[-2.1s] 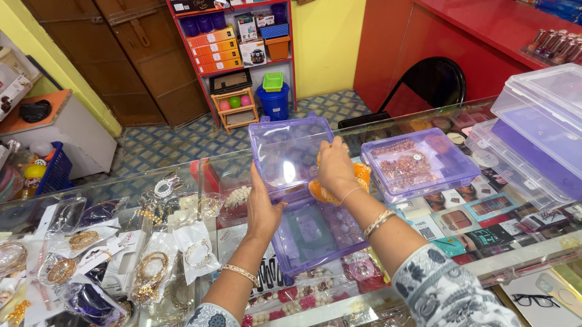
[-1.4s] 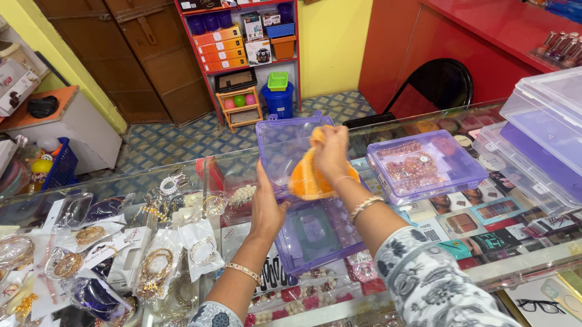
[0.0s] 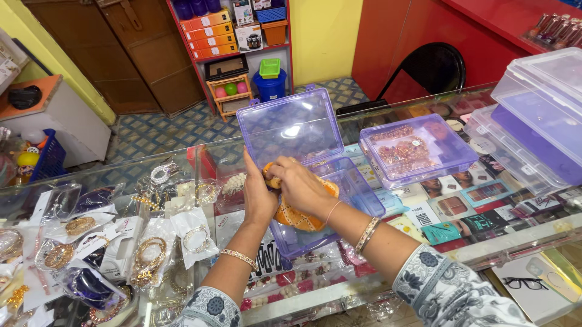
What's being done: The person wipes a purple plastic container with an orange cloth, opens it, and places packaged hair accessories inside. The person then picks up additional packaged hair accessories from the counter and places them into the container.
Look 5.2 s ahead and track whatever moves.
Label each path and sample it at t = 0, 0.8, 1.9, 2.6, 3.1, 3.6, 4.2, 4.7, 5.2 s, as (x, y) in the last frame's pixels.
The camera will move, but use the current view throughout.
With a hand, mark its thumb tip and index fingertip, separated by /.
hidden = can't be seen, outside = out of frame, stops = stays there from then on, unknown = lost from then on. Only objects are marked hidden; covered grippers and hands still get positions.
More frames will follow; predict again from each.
purple plastic container with hinged lid: (305, 173) (295, 177) (287, 162) (283, 168) (281, 161) stops
orange patterned cloth: (300, 207) (321, 208) (302, 209) (319, 200) (300, 194) (319, 186) (326, 194) (310, 189) (308, 193)
left hand: (275, 184)/(240, 148) (275, 184)/(239, 153) (254, 166)/(227, 146) (265, 166)/(218, 144) (265, 173)/(228, 132) stops
right hand: (284, 182)/(273, 178) (320, 195)/(331, 174) (290, 226)/(271, 233) (320, 174)/(309, 166) (287, 202)/(276, 189) (288, 190)/(285, 178) (311, 178)/(318, 170) (265, 199)/(261, 196) (270, 227)/(273, 232)

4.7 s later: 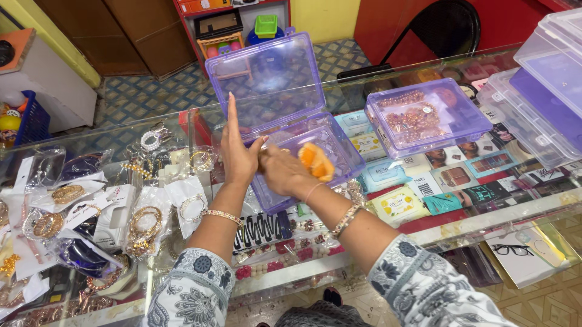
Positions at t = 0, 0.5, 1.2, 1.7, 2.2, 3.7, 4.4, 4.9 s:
orange patterned cloth: (314, 161) (312, 165) (323, 165) (341, 153) (315, 149) (314, 180) (304, 173) (313, 170)
left hand: (265, 143)/(228, 96) (264, 141)/(226, 93) (267, 141)/(232, 94) (267, 141)/(232, 93) (256, 134)/(234, 97) (266, 141)/(231, 96) (261, 131)/(233, 100) (270, 134)/(229, 97)
right hand: (266, 170)/(261, 167) (271, 199)/(273, 205) (283, 192)/(292, 197) (298, 152)/(303, 152) (287, 159)/(275, 154) (320, 172)/(311, 172) (258, 172)/(254, 155) (289, 193)/(269, 196)

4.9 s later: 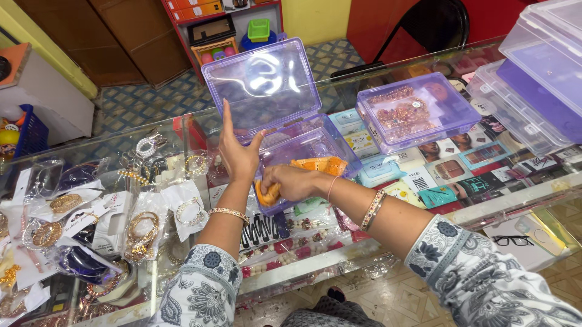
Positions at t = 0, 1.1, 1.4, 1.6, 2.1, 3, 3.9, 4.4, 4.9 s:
orange patterned cloth: (309, 169) (312, 169) (301, 167) (327, 140) (307, 168) (305, 158) (306, 164) (320, 138) (299, 173)
right hand: (286, 193)/(267, 196) (265, 176)/(259, 165) (299, 181)/(287, 166) (317, 152)/(316, 143) (262, 174)/(250, 172) (266, 176)/(260, 167) (265, 176)/(251, 166) (308, 152)/(313, 144) (258, 188)/(255, 186)

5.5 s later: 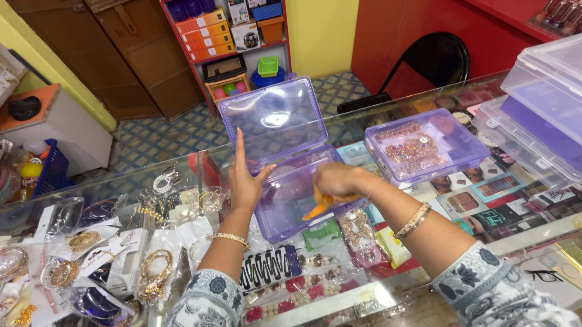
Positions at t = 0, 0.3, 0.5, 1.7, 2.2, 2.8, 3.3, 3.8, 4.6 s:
purple plastic container with hinged lid: (288, 160) (289, 158) (290, 158) (291, 156) (295, 161) (286, 165) (301, 177) (310, 193) (314, 201)
orange patterned cloth: (326, 202) (300, 160) (302, 154) (291, 172) (284, 144) (308, 158) (336, 190) (343, 199) (350, 192)
left hand: (274, 169)/(234, 129) (273, 172)/(234, 128) (272, 173)/(236, 129) (266, 170)/(218, 135) (269, 169)/(241, 145) (273, 175)/(243, 147) (282, 182)/(233, 150) (290, 192)/(245, 165) (286, 188)/(255, 163)
right hand: (322, 187)/(320, 194) (284, 167)/(269, 154) (296, 168)/(284, 155) (275, 178)/(259, 170) (259, 158)/(245, 136) (309, 137)/(304, 121) (342, 160)/(341, 155) (351, 167)/(348, 163) (367, 141)/(345, 136)

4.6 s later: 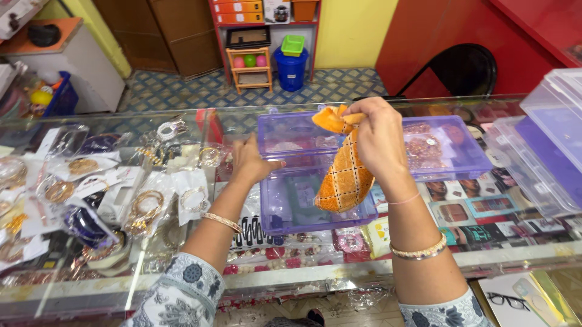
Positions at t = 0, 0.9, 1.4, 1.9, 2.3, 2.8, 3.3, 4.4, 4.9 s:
orange patterned cloth: (344, 168) (193, 141) (83, 122) (141, 155) (153, 162) (142, 162) (69, 166) (132, 159) (156, 158)
packaged silver accessory on navy cushion: (88, 227) (88, 227) (88, 227) (88, 227) (72, 206) (49, 176) (119, 189) (133, 135) (157, 124)
right hand: (370, 121)/(350, 113) (204, 119)/(196, 79) (135, 141)/(147, 107) (153, 134)/(148, 120) (149, 144)/(164, 126) (144, 152)/(148, 131) (73, 181)/(54, 138) (137, 173)/(124, 139) (150, 151)/(164, 120)

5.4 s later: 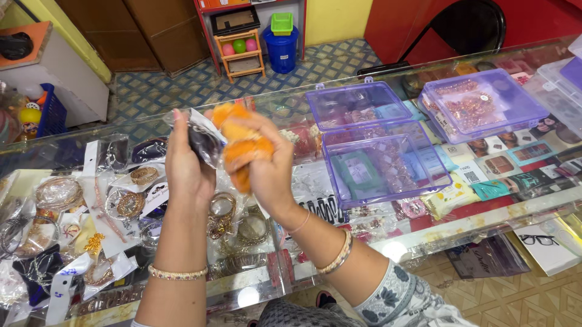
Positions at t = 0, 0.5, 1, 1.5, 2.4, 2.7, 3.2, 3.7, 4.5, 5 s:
orange patterned cloth: (241, 144) (219, 116) (226, 114) (230, 119) (235, 165) (239, 139) (241, 175) (274, 155) (265, 126) (314, 140)
packaged silver accessory on navy cushion: (202, 138) hidden hidden hidden (239, 131) (235, 133) (227, 136) (239, 145) (244, 141) (267, 135)
left hand: (173, 112)/(192, 104) (194, 120)/(224, 108) (195, 116)/(227, 106) (210, 125)/(229, 113) (202, 124)/(233, 112) (212, 129)/(241, 120) (193, 127)/(223, 117) (240, 145)/(227, 137) (237, 137)/(249, 126) (243, 122)/(265, 119)
right hand: (243, 154)/(231, 119) (219, 135)/(205, 94) (226, 132)/(214, 94) (235, 137)/(215, 99) (226, 183)/(217, 144) (230, 151)/(217, 115) (227, 194)/(223, 156) (270, 137)/(268, 122) (265, 125)/(250, 102) (322, 127)/(313, 114)

